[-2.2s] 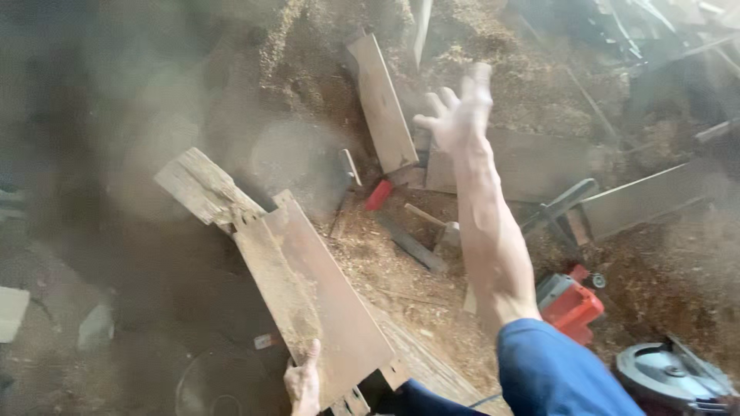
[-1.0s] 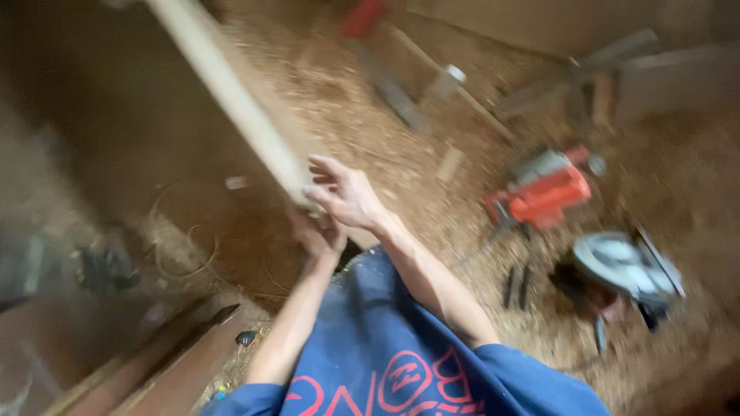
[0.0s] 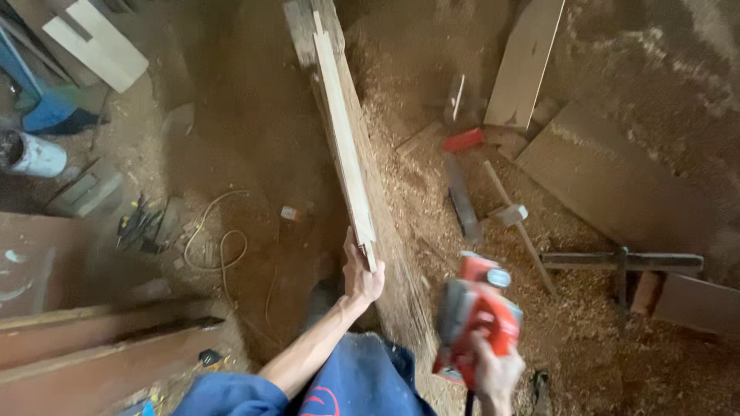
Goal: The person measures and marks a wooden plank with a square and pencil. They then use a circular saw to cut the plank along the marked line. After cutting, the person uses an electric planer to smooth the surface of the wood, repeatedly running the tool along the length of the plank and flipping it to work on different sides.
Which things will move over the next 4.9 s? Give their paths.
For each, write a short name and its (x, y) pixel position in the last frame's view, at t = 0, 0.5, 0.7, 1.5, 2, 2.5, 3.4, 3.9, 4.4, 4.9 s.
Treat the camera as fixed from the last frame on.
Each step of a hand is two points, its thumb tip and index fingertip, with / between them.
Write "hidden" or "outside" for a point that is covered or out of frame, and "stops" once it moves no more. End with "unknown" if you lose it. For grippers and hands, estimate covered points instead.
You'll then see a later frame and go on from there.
wooden plank with tenon ends: (343, 144) (337, 81) (334, 69) (353, 147) (367, 144) (384, 203) (346, 114) (370, 167) (347, 116) (371, 170)
red electric planer: (476, 324) (400, 292) (388, 290) (423, 258) (357, 214) (310, 116) (298, 131) (281, 29) (310, 149) (293, 93)
left hand: (377, 259)/(349, 227) (372, 129)/(332, 93) (377, 98)/(334, 67) (399, 234)/(367, 208) (404, 255)/(383, 228) (408, 260)/(370, 232) (403, 249)/(376, 223) (405, 264)/(372, 234) (396, 247)/(372, 211) (389, 240)/(371, 205)
right hand: (478, 334)/(483, 323) (413, 297)/(413, 297) (409, 297)/(409, 298) (479, 286)/(464, 290) (408, 248)/(403, 260) (355, 88)/(353, 100) (360, 169)/(367, 171) (303, 16)/(319, 11) (376, 186)/(391, 159) (353, 118)/(366, 96)

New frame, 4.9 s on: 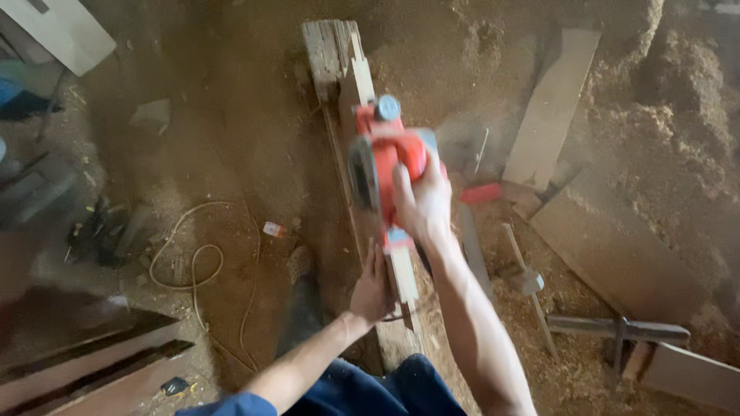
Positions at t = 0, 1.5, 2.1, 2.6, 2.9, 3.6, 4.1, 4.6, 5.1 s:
wooden plank with tenon ends: (384, 208) (379, 145) (384, 177) (375, 128) (378, 150) (360, 153) (383, 195) (366, 158) (368, 170)
red electric planer: (391, 171) (401, 174) (358, 69) (411, 221) (420, 267) (344, 62) (374, 105) (405, 267) (361, 102)
left hand: (396, 292)/(382, 250) (394, 272)/(381, 230) (393, 230)/(373, 217) (358, 223)/(374, 222) (358, 224)/(371, 219) (379, 228)/(354, 208) (349, 212)/(361, 205) (337, 213)/(354, 215) (365, 222)/(354, 203)
right hand: (399, 167)/(416, 140) (413, 177)/(429, 151) (358, 41)/(371, 33) (420, 237)/(434, 206) (427, 292)/(444, 264) (341, 37)/(357, 30) (374, 99)/(389, 78) (414, 292)/(429, 262) (362, 87)/(375, 73)

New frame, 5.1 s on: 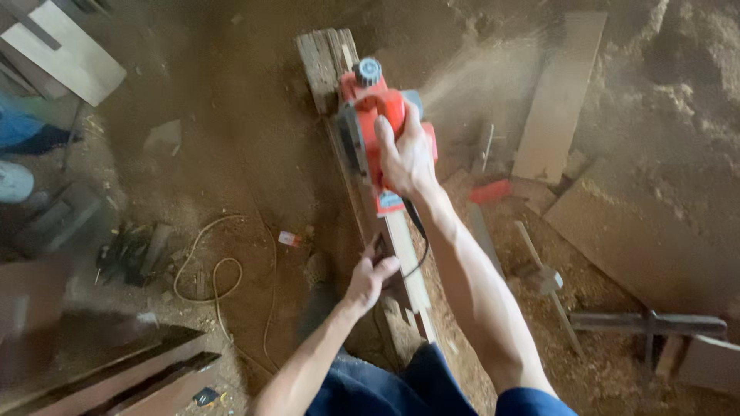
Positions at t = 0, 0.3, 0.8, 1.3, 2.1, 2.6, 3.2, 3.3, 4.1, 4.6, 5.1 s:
wooden plank with tenon ends: (393, 225) (384, 189) (397, 233) (371, 172) (384, 213) (397, 184) (417, 177) (413, 176) (474, 158) (449, 171) (396, 176)
red electric planer: (382, 136) (357, 71) (388, 162) (506, 354) (530, 362) (496, 348) (488, 352) (484, 352) (489, 360) (493, 359) (501, 337)
left hand: (394, 264)/(382, 234) (400, 266)/(379, 240) (328, 220)/(314, 193) (383, 201)/(392, 183) (381, 174)/(355, 154) (408, 213)/(363, 181) (439, 319)/(397, 262) (435, 299)/(401, 254) (431, 181)/(405, 109) (441, 259)/(398, 201) (419, 276)/(405, 245)
right hand: (382, 122)/(396, 101) (355, 40)/(370, 31) (392, 142)/(376, 140) (559, 372)/(520, 367) (542, 374)/(532, 376) (492, 356)/(489, 355) (467, 353)/(471, 344) (465, 355)/(470, 345) (471, 362)/(475, 354) (479, 352)/(477, 361) (533, 367)/(509, 366)

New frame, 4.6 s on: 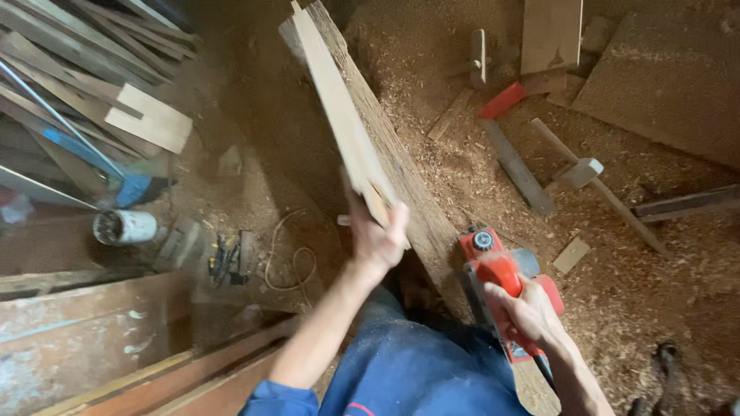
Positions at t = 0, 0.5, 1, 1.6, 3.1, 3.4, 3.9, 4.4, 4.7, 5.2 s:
wooden plank with tenon ends: (343, 121) (357, 142) (362, 143) (392, 221) (349, 135) (349, 135) (349, 135) (376, 165) (384, 166) (372, 148)
red electric planer: (506, 289) (478, 262) (397, 242) (350, 172) (445, 260) (423, 239) (409, 203) (310, 54) (325, 79) (293, 29)
left hand: (401, 205)/(349, 165) (425, 229)/(399, 204) (439, 261)/(424, 233) (438, 251)/(417, 222) (409, 201)/(404, 178) (436, 173)/(426, 168) (349, 148)/(355, 140) (426, 219)/(396, 196) (422, 214)/(387, 189) (430, 216)/(392, 198)
right hand: (488, 285)/(492, 294) (509, 281)/(495, 288) (398, 259)/(394, 236) (348, 185)/(340, 161) (447, 283)/(466, 250) (415, 254)/(433, 221) (411, 211)/(426, 184) (294, 28)/(307, 5) (321, 72)/(326, 28) (279, 18)/outside

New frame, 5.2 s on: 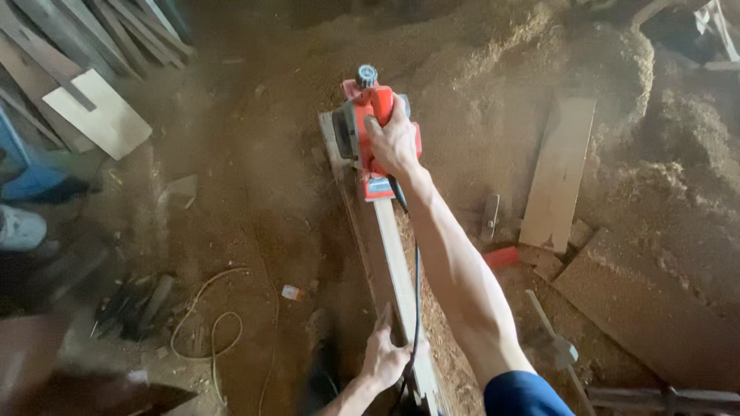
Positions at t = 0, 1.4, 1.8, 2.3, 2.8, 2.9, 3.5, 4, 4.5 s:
wooden plank with tenon ends: (390, 254) (387, 236) (374, 192) (386, 249) (365, 193) (370, 215) (361, 185) (370, 243) (370, 242)
red electric planer: (375, 133) outside (405, 281) (359, 138) (406, 286) (419, 346) (390, 269) (347, 148) (350, 149)
left hand: (426, 343)/(382, 304) (386, 310)/(380, 281) (386, 303)/(385, 278) (382, 307)/(383, 295) (357, 277)/(377, 282) (355, 277)/(374, 279) (359, 286)/(377, 287) (387, 297)/(365, 271) (364, 290)/(367, 279)
right hand: (370, 120)/(390, 93) outside (408, 294)/(429, 258) (353, 116)/(372, 100) (414, 299)/(430, 262) (428, 379)/(449, 336) (393, 276)/(413, 246) (344, 128)/(360, 116) (345, 132)/(359, 129)

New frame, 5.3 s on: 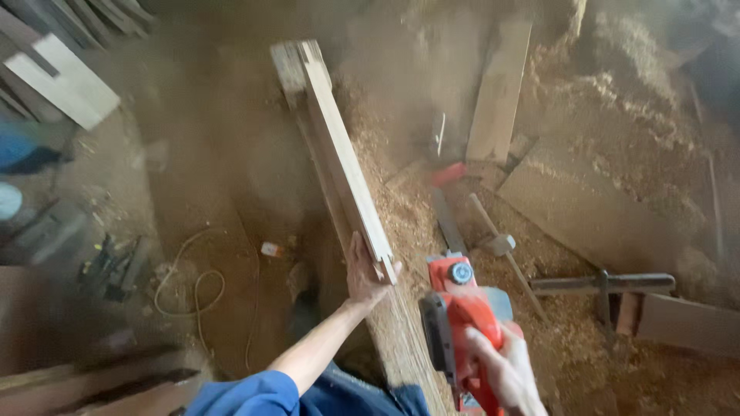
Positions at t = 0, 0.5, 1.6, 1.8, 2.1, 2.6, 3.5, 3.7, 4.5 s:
wooden plank with tenon ends: (341, 162) (340, 131) (341, 134) (361, 167) (350, 183) (353, 176) (339, 168) (354, 187) (343, 161)
red electric planer: (465, 329) (440, 321) (441, 331) (441, 336) (452, 314) (407, 312) (382, 253) (409, 318) (383, 237)
left hand: (401, 266)/(371, 236) (373, 199)/(342, 156) (367, 176)/(359, 144) (396, 262)/(360, 217) (381, 265)/(345, 231) (383, 260)/(357, 230) (381, 275)/(370, 252) (383, 276)/(368, 250) (387, 273)/(363, 244)
right hand: (471, 334)/(469, 337) (425, 328)/(426, 319) (425, 336)/(427, 329) (433, 333)/(435, 331) (449, 353)/(456, 344) (404, 347)/(406, 324) (396, 280)/(404, 254) (418, 356)/(429, 325) (393, 260)/(397, 235)

